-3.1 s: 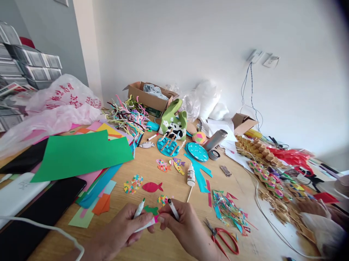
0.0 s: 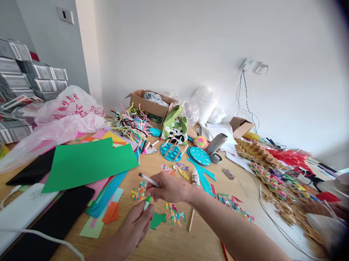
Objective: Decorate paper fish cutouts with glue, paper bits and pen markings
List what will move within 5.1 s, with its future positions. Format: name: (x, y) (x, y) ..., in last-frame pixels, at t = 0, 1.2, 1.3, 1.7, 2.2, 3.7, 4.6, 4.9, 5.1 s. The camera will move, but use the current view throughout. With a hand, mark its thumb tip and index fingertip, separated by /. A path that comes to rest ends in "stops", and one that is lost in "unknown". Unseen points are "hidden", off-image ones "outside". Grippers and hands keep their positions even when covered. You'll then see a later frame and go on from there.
clear pen with black ends: (149, 181) (200, 177) (204, 192) (194, 223) (178, 218) (181, 176) (175, 204) (183, 204) (193, 209)
white marker with green tip: (146, 207) (144, 146) stops
left hand: (155, 204)/(151, 215) (152, 206)/(154, 208) (150, 212)/(157, 217) (145, 210)/(158, 203) (149, 212)/(157, 199) (153, 206)/(162, 202) (151, 205)/(161, 196) stops
right hand: (144, 194)/(148, 198) (211, 164)/(191, 167) (212, 179)/(195, 182) (180, 211)/(176, 203) (170, 208)/(165, 200) (178, 173)/(176, 169) (173, 200)/(166, 192) (178, 195)/(171, 189) (186, 199)/(181, 192)

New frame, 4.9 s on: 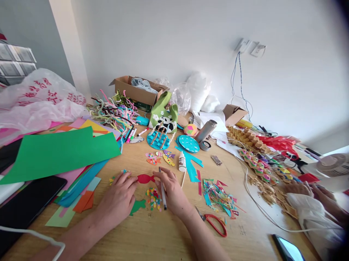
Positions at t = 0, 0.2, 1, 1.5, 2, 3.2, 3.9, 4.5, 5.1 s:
clear pen with black ends: (162, 190) (172, 194) (185, 203) (165, 233) (163, 232) (176, 225) (184, 216) (185, 209) (185, 207)
left hand: (131, 191)/(141, 184) (130, 191)/(142, 183) (129, 209)/(131, 203) (128, 205)/(134, 200) (130, 203)/(133, 205) (124, 176)/(133, 173) (120, 175)/(131, 170) (125, 176)/(134, 168) (117, 203)/(128, 210)
right hand: (159, 182)/(152, 176) (166, 185)/(162, 179) (180, 197)/(178, 188) (155, 225)/(150, 212) (153, 225)/(147, 213) (169, 205)/(163, 199) (181, 200)/(176, 194) (180, 198)/(178, 189) (181, 195)/(180, 187)

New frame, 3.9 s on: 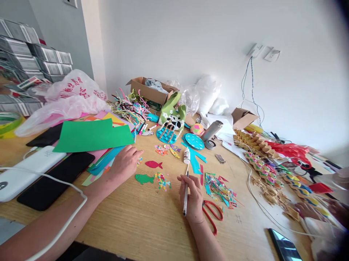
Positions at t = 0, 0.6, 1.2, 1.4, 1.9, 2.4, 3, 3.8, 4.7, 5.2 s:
clear pen with black ends: (186, 194) (187, 188) (187, 187) (182, 189) (171, 202) (162, 205) (165, 199) (175, 180) (179, 177) (174, 178)
green paper fish cutout: (144, 178) (144, 178) (144, 178) (145, 178) (144, 180) (144, 181) (146, 179) (147, 175) (147, 172) (147, 172)
left hand: (135, 157)/(144, 154) (138, 158)/(145, 154) (132, 177)/(140, 184) (129, 183)/(139, 187) (128, 187)/(138, 186) (132, 191)/(139, 189) (134, 189)/(141, 188) (138, 181)/(140, 187) (131, 182)/(140, 184) (132, 182)/(140, 183)
right hand: (184, 182)/(180, 177) (183, 180)/(182, 172) (184, 178)/(184, 171) (179, 182)/(177, 174) (167, 192)/(161, 185) (158, 200)/(151, 188) (161, 194)/(156, 181) (164, 174)/(160, 175) (168, 167)/(169, 172) (166, 169)/(165, 169)

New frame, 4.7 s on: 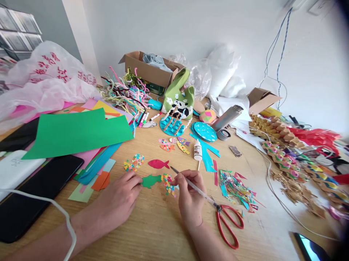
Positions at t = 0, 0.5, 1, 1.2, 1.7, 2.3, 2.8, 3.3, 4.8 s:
clear pen with black ends: (195, 188) (187, 187) (173, 194) (170, 194) (155, 200) (151, 191) (152, 191) (158, 199) (163, 197)
green paper fish cutout: (151, 181) (151, 181) (149, 182) (149, 183) (146, 185) (146, 185) (146, 185) (146, 185) (144, 183)
left hand: (132, 191)/(143, 191) (132, 191)/(142, 190) (133, 191)/(141, 191) (133, 191)/(140, 192) (148, 205)/(150, 210) (145, 200)/(151, 206) (146, 201)/(155, 203) (146, 200)/(147, 212) (130, 188)/(139, 191)
right hand: (179, 173)/(179, 178) (175, 174)/(174, 174) (165, 178)/(158, 178) (163, 180)/(157, 177) (156, 195)/(151, 172) (155, 199)/(147, 176) (155, 200)/(148, 178) (160, 194)/(155, 178) (160, 187)/(151, 187)

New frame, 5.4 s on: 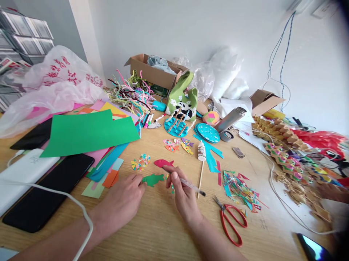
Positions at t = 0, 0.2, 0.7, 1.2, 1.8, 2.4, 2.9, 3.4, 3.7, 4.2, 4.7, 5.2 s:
clear pen with black ends: (187, 183) (171, 181) (167, 182) stops
left hand: (134, 190)/(143, 190) (135, 191)/(142, 191) (136, 196)/(142, 194) (134, 198)/(144, 192) (129, 198)/(143, 193) (129, 198)/(144, 192) (130, 196)/(144, 192) (130, 197)/(144, 193) (129, 196)/(143, 193) (129, 196)/(144, 192) (130, 197)/(146, 188) (133, 196)/(148, 186)
right hand: (171, 173)/(162, 169) (158, 177)/(158, 177) (155, 177)/(158, 182) stops

